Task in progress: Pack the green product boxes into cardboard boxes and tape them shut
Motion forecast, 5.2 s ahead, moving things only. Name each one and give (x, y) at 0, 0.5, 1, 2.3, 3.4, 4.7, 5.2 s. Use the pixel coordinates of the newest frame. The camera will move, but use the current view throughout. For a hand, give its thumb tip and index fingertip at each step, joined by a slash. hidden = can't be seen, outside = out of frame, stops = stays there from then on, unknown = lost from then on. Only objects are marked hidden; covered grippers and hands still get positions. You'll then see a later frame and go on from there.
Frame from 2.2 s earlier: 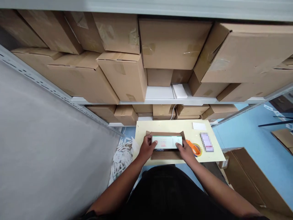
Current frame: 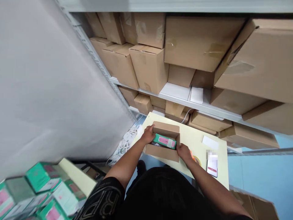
small brown cardboard box: (164, 142) (145, 150) (85, 191) outside outside (124, 198) (151, 167)
green and pink product box: (164, 142) (131, 161) outside outside hidden outside (136, 188)
handful of crumpled white paper: hidden hidden hidden outside hidden outside (140, 174)
left hand: (154, 136)/(154, 125) (121, 163)/(115, 155) outside outside outside (100, 212)/(108, 202) (133, 165)/(137, 162)
right hand: (178, 146)/(178, 149) (164, 143)/(165, 147) (104, 179)/(110, 180) (50, 205)/(59, 205) outside (150, 192)/(149, 181) (171, 174)/(170, 173)

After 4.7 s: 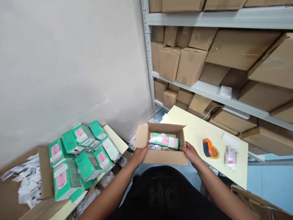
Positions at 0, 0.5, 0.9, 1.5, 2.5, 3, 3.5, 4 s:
small brown cardboard box: (163, 145) (180, 136) (180, 128) (186, 125) (188, 124) (190, 122) stops
green and pink product box: (164, 141) (184, 126) (177, 116) (192, 111) (195, 109) stops
handful of crumpled white paper: (158, 145) (176, 132) (175, 122) (185, 118) (187, 118) (187, 118) (187, 118) hidden
left hand: (149, 145)/(151, 146) (168, 129)/(168, 130) (169, 123)/(170, 124) (177, 118)/(174, 123) (177, 118)/(176, 115) (179, 121)/(181, 120) (182, 112)/(183, 108) (183, 111)/(184, 108)
right hand: (181, 147)/(179, 143) (195, 145)/(194, 145) (191, 139)/(191, 139) (198, 134)/(197, 135) (203, 131)/(205, 133) (201, 133)/(200, 128) (196, 136)/(195, 130) (198, 129)/(202, 127)

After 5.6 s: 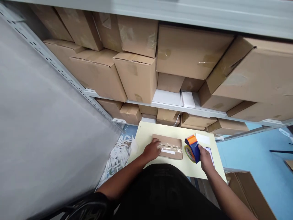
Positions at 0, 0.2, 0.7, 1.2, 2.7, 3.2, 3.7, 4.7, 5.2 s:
small brown cardboard box: (168, 147) (165, 148) (165, 150) (165, 148) (169, 147) (168, 147) (168, 147) (169, 146) (168, 141)
orange and blue tape dispenser: hidden (172, 147) (163, 146) (169, 148) (194, 152) (192, 162) (191, 154) (195, 156) (190, 154)
left hand: (160, 148)/(161, 143) (158, 139)/(160, 141) (158, 141)/(157, 142) (147, 141)/(148, 143) (160, 154)/(158, 140) (161, 154)/(159, 140) (160, 154)/(159, 140) (156, 143)/(157, 145) (149, 148)/(149, 148)

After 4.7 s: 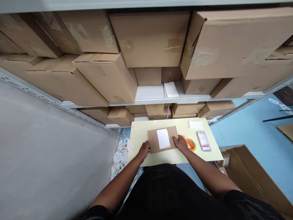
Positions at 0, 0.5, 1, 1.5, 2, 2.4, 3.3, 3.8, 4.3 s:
orange and blue tape dispenser: (189, 144) (185, 142) (191, 142) (193, 150) (195, 146) (186, 159) (175, 163) (175, 140) hidden
left hand: (149, 140)/(152, 142) (144, 147)/(144, 147) (168, 140)/(169, 138) (189, 140)/(185, 143) (187, 139)/(184, 140) (177, 136)/(178, 134) (169, 129)/(166, 126) (151, 157)/(154, 139) (162, 153)/(158, 138)
right hand: (173, 136)/(174, 139) (184, 147)/(187, 144) (192, 144)/(190, 149) (193, 149)/(197, 157) (194, 144)/(198, 152) (189, 154)/(184, 158) (179, 158)/(173, 158) (177, 136)/(173, 139) unknown

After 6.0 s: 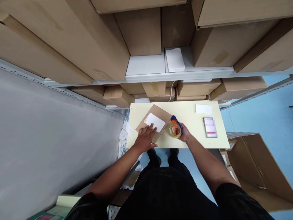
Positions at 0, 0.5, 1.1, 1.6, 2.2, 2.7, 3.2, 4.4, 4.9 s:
small brown cardboard box: (154, 123) (155, 121) (155, 120) (154, 118) (159, 120) (160, 119) (157, 125) (159, 116) (158, 116)
orange and blue tape dispenser: (175, 128) (177, 134) (175, 142) (176, 139) (181, 121) (175, 141) (177, 123) (169, 145) (188, 131)
left hand: (157, 145)/(156, 127) (157, 140)/(158, 128) (155, 143)/(160, 127) (144, 132)/(155, 126) (171, 133)/(167, 118) (176, 128)/(167, 115) (159, 146)/(164, 127) (168, 132)/(166, 115) (168, 132)/(166, 115)
right hand: (177, 123)/(172, 126) (180, 129)/(176, 132) (176, 135)/(173, 138) (176, 131)/(176, 134) (182, 115)/(182, 118) (181, 137)/(175, 137) (179, 116)/(178, 119) (165, 135)/(168, 140) (184, 133)/(188, 135)

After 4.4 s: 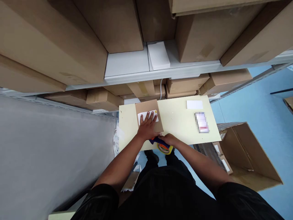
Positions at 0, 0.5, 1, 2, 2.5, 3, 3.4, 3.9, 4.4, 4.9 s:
small brown cardboard box: (149, 118) (149, 118) (149, 119) (146, 126) (148, 122) (152, 126) (154, 127) stops
orange and blue tape dispenser: (163, 145) (181, 128) (182, 126) (124, 64) (126, 62) stops
left hand: (160, 133)/(156, 115) (161, 134)/(156, 115) (156, 130)/(155, 122) (129, 169)/(132, 164) (139, 112)/(137, 105) (138, 124)/(136, 124) (138, 117)/(142, 122) (139, 135)/(140, 131) (141, 135)/(141, 128) (142, 136)/(141, 128)
right hand: (158, 136)/(162, 141) (177, 131)/(181, 133) (182, 129)/(185, 133) (116, 67)/(125, 61) (157, 146)/(158, 147) unknown

